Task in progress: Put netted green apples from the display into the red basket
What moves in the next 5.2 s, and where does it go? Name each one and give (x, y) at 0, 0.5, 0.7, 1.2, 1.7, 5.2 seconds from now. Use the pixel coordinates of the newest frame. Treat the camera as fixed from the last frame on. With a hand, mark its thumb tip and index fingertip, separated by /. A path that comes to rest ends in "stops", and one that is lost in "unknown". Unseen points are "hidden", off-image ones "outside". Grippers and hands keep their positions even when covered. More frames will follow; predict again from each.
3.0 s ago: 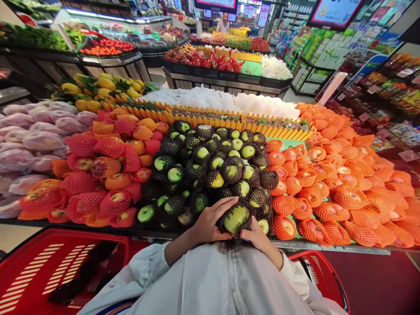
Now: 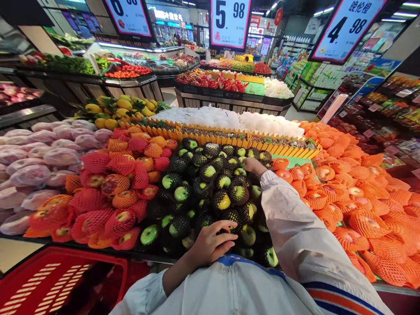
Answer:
large green apple: (256, 175) (256, 175) (256, 175) (250, 161) (294, 190) (249, 258)
left hand: (232, 243)/(237, 238) (226, 235)/(232, 232) (228, 235)/(233, 232) (224, 229)/(218, 242) (223, 263)/(228, 248) unknown
right hand: (241, 170)/(243, 166) (236, 173)/(239, 167) (238, 171)/(240, 165) (246, 160)/(251, 155) (291, 186)/(279, 175) (240, 246)/(246, 222)

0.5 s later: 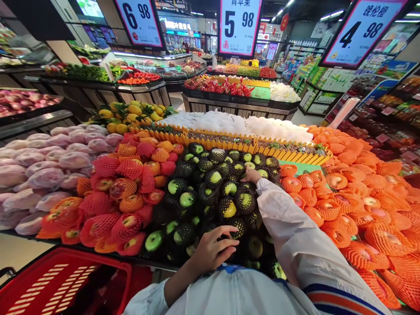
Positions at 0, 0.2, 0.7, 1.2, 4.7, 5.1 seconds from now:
large green apple: (249, 166) (249, 166) (256, 167) (297, 193) (253, 253) (241, 235)
left hand: (232, 247)/(238, 244) (234, 247)/(239, 244) (230, 240)/(223, 254) (228, 276)/(234, 260) unknown
right hand: (242, 179)/(244, 172) (244, 177)/(246, 171) (252, 166)/(258, 161) (303, 198)/(289, 185) (246, 258)/(253, 234) (264, 263)/(261, 245)

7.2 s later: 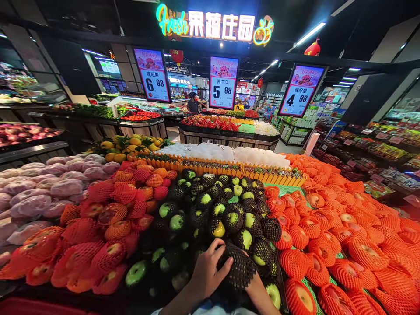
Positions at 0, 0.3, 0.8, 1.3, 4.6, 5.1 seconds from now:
large green apple: (233, 265) (234, 263) (233, 270) (239, 273) hidden hidden
black foam fruit net: (237, 267) (237, 261) (229, 259) (233, 271) hidden hidden
left hand: (231, 257)/(232, 257) (227, 247)/(225, 257) (221, 238)/(220, 247) (234, 296)/(237, 248) unknown
right hand: (232, 270)/(231, 246) (242, 264)/(237, 250) (238, 276)/(238, 243) (250, 274)/(237, 253) unknown

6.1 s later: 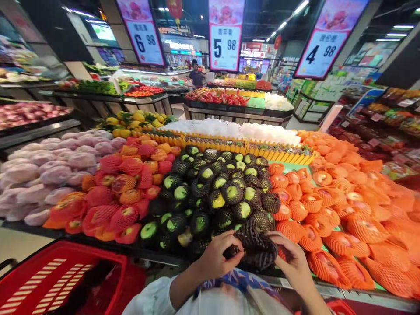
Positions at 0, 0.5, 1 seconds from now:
black foam fruit net: (255, 243) (246, 230) (254, 221)
left hand: (236, 251)/(240, 253) (243, 246)/(244, 239) (240, 230)/(238, 227)
right hand: (268, 252)/(267, 244) (276, 238)/(259, 221) (267, 231)/(258, 219)

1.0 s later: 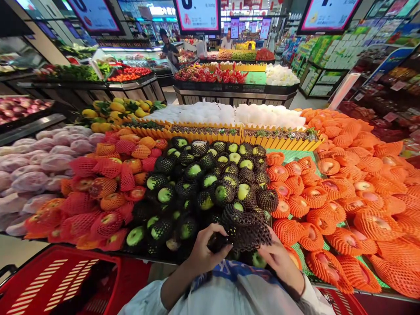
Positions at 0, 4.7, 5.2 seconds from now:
black foam fruit net: (244, 230) hidden (236, 237)
left hand: (227, 241)/(224, 238) (234, 255)/(235, 228) (233, 250)/(227, 216)

